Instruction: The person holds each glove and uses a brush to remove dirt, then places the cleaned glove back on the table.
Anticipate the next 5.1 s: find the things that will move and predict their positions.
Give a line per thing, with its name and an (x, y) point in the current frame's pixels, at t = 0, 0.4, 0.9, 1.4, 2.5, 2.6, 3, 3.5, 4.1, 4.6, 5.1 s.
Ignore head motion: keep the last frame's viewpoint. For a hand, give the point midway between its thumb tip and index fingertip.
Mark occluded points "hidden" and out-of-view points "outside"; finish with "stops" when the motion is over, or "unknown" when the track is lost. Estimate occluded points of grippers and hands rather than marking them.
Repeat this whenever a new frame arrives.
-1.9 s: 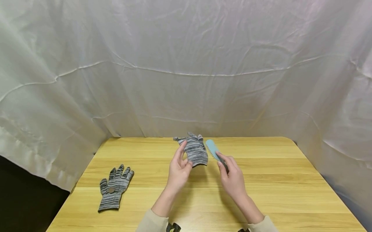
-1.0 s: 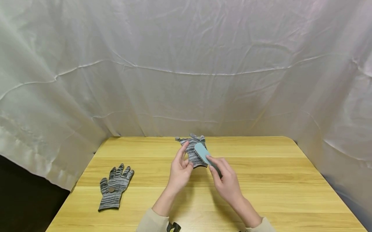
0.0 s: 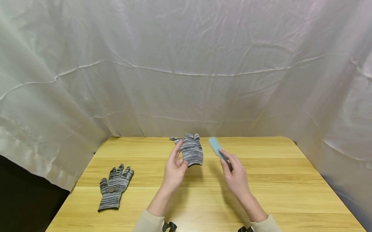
gray striped knit glove: (191, 150) (177, 154) (165, 171) (159, 179) stops
light blue scrub brush: (218, 150) (225, 151) (234, 160) (238, 162) (235, 162) stops
left hand: (185, 151) (172, 154) (161, 167) (155, 178) (136, 174) (130, 173) (113, 180) (111, 191) (111, 192) (112, 190) (111, 184)
right hand: (221, 156) (229, 157) (238, 164) (242, 166) (240, 167) (240, 167) (240, 168) stops

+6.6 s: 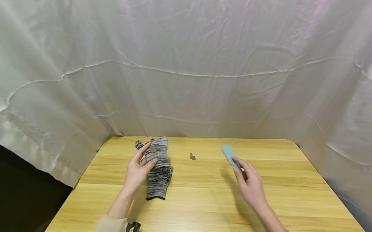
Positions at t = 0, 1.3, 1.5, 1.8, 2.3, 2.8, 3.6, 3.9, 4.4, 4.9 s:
gray striped knit glove: (156, 153) (203, 157) (204, 157) (201, 157) (199, 157) (199, 157) (201, 157) (201, 156) stops
light blue scrub brush: (232, 158) (204, 164) (205, 164) (206, 163) (210, 160) (215, 158) (204, 164) (204, 164) (208, 162) (220, 156)
small round brown dirt piece: (153, 150) hidden hidden hidden (200, 156) (199, 156) hidden hidden hidden (211, 159)
left hand: (154, 152) (199, 158) (198, 159) (198, 158) (197, 157) (196, 157) (197, 159) (196, 158) (196, 157) (193, 157)
right hand: (235, 164) (209, 169) (209, 170) (210, 168) (214, 165) (220, 163) (209, 170) (209, 170) (213, 167) (225, 161)

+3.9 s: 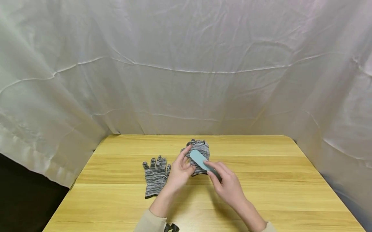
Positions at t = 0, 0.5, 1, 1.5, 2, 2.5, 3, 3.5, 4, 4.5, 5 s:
light blue scrub brush: (202, 162) (206, 160) (218, 153) (207, 158) (201, 162) (202, 161) (204, 160) (207, 157) (218, 153) (207, 157) (201, 162)
small round brown dirt piece: hidden hidden (209, 157) hidden hidden hidden hidden (210, 168) stops
right hand: (207, 167) (211, 165) (223, 158) (212, 163) (207, 168) (208, 167) (210, 165) (214, 163) (222, 158) (213, 163) (207, 168)

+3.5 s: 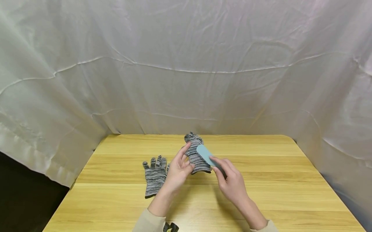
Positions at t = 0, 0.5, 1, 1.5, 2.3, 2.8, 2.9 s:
light blue scrub brush: (208, 157) (218, 153) (207, 157) (201, 162) (203, 160) (207, 158) (207, 158)
right hand: (214, 163) (222, 158) (213, 163) (207, 168) (210, 166) (214, 163) (214, 163)

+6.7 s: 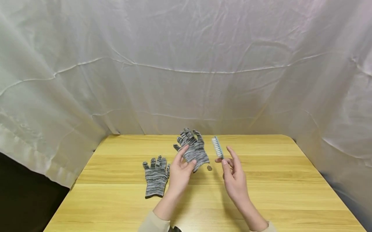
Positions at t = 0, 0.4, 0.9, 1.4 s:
light blue scrub brush: (219, 151) (204, 159) (207, 157) (207, 156)
right hand: (225, 154) (210, 164) (213, 163) (213, 162)

